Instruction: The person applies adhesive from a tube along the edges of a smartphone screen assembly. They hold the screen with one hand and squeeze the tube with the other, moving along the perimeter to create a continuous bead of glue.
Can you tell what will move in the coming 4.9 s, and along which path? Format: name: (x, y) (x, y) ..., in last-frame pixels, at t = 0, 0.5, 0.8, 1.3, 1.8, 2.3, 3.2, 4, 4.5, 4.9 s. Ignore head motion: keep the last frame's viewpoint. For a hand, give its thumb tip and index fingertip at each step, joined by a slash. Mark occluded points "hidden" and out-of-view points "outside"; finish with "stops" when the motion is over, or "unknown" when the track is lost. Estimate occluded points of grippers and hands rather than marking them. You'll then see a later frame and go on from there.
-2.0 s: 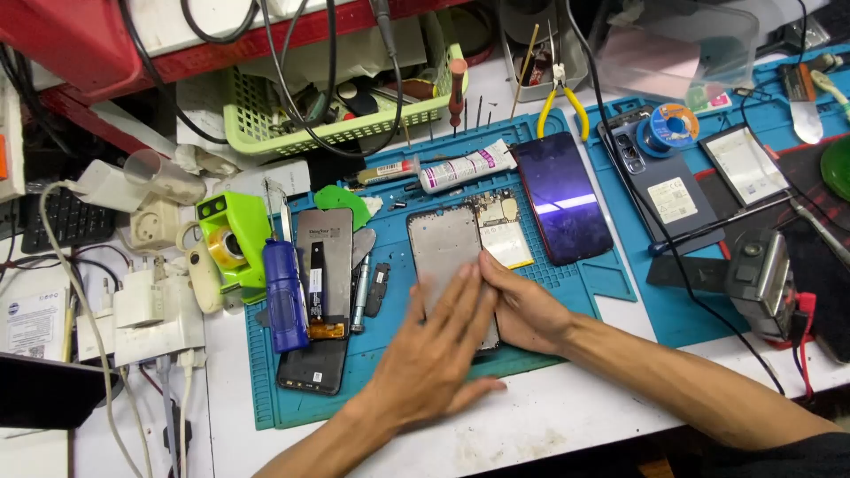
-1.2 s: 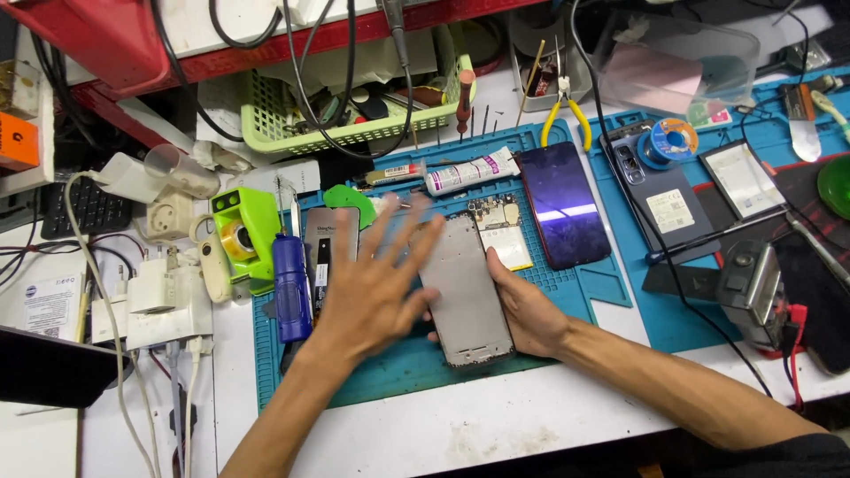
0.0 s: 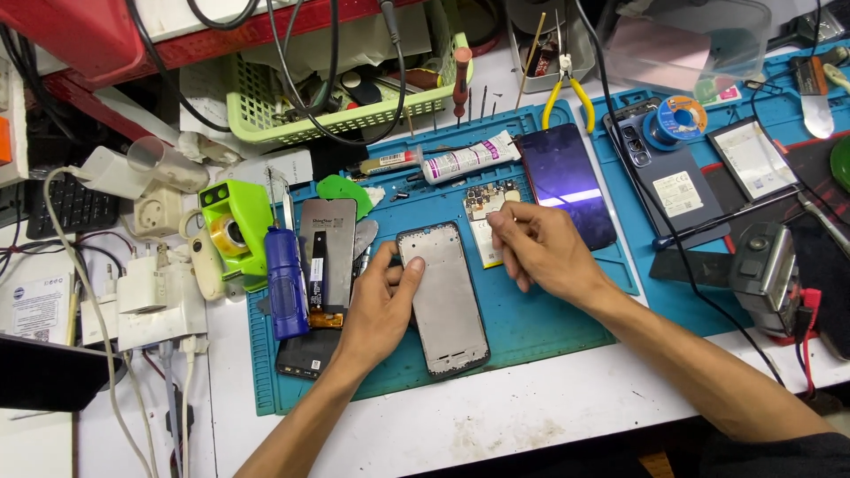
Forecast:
white and purple glue tube: (470, 158) (470, 158) (470, 158) (474, 157) (456, 205) (458, 270) (471, 267) (469, 263) (470, 252) (479, 234)
small black glue cap: (413, 177) (413, 177) (413, 177) (416, 177) (398, 226) (401, 266) (408, 280) (406, 278) (397, 264) (395, 220)
left hand: (414, 263)/(418, 259) (425, 291)/(427, 247) (428, 281)/(426, 291) (417, 188)/(416, 170) (393, 231)/(403, 227) (394, 263)/(406, 261) (405, 281)/(397, 301) (401, 281)/(404, 277) (392, 259)/(399, 272) (379, 248)/(373, 211)
right hand: (486, 216)/(494, 252) (478, 270)/(489, 273) (483, 245)/(491, 254) (481, 256)/(488, 265) (472, 250)/(468, 201) (464, 288)/(457, 253) (476, 288)/(467, 248) (477, 286)/(468, 244) (480, 264)/(470, 231) (485, 252)/(481, 216)

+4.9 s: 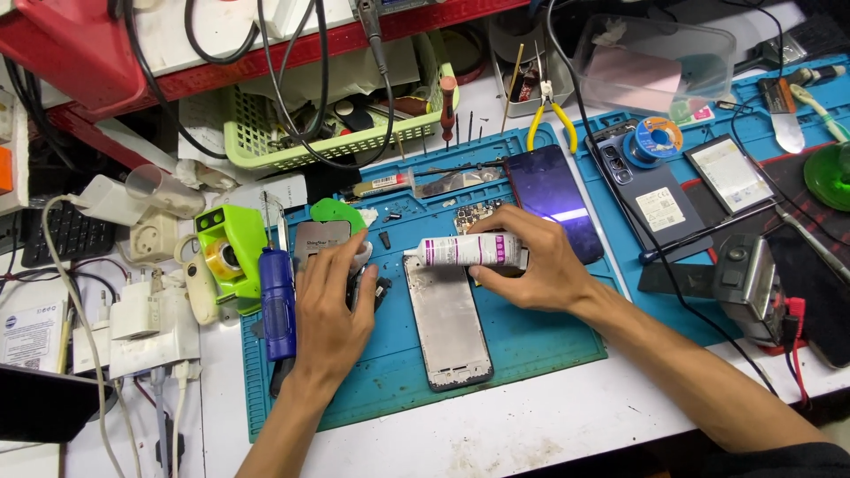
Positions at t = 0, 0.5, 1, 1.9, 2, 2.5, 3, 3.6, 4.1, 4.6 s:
white and purple glue tube: (469, 251) (460, 271) (459, 273) (441, 301) (443, 309) (450, 322) (432, 320) (362, 282) (341, 280) (338, 263)
left hand: (372, 267)/(365, 231) (394, 291)/(391, 287) (384, 284)/(388, 288) (434, 315)/(430, 294) (434, 318)/(432, 298) (448, 332)/(447, 309) (449, 332)/(443, 303) (353, 279)/(369, 247) (330, 278)/(338, 236) (323, 276)/(342, 243)
right hand: (475, 269)/(470, 234) (468, 291)/(461, 255) (466, 293)/(462, 255) (458, 324)/(421, 299) (458, 330)/(426, 316) (472, 346)/(442, 334) (454, 328)/(444, 310) (473, 269)/(475, 245) (464, 278)/(457, 224) (458, 324)/(436, 254)

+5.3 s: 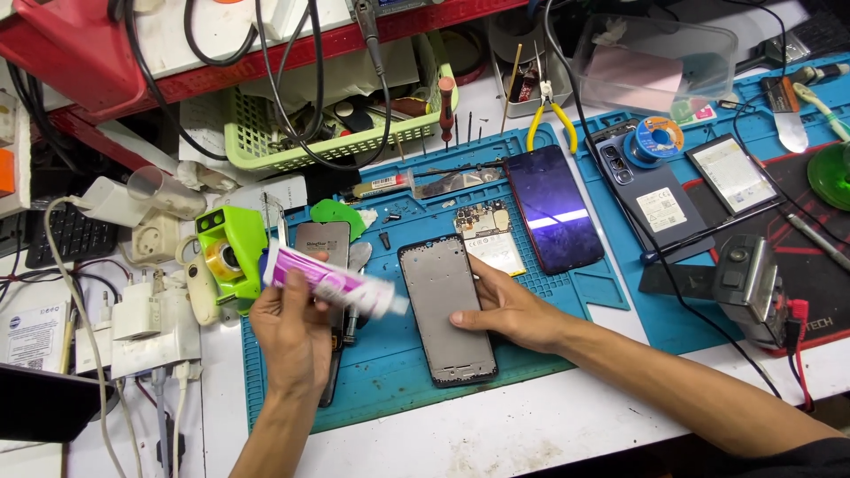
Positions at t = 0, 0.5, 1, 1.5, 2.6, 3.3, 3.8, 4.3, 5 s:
white and purple glue tube: (335, 283) (320, 273) (333, 273) (331, 279) (336, 297) stops
left hand: (294, 275)/(310, 266) (298, 268)/(325, 261) (340, 275)/(348, 267) (347, 278)/(344, 266) (359, 286)/(355, 271) (361, 290)/(355, 272) (359, 289)/(352, 272) (359, 292)/(349, 274) (353, 287)/(358, 275)
right hand: (452, 318)/(433, 261) (446, 317)/(431, 300) (467, 262)/(416, 283) (469, 257)/(418, 277) (475, 259)/(419, 281) (476, 260)/(420, 281) (475, 260)/(420, 281) (474, 261)/(420, 282) (465, 260)/(416, 278)

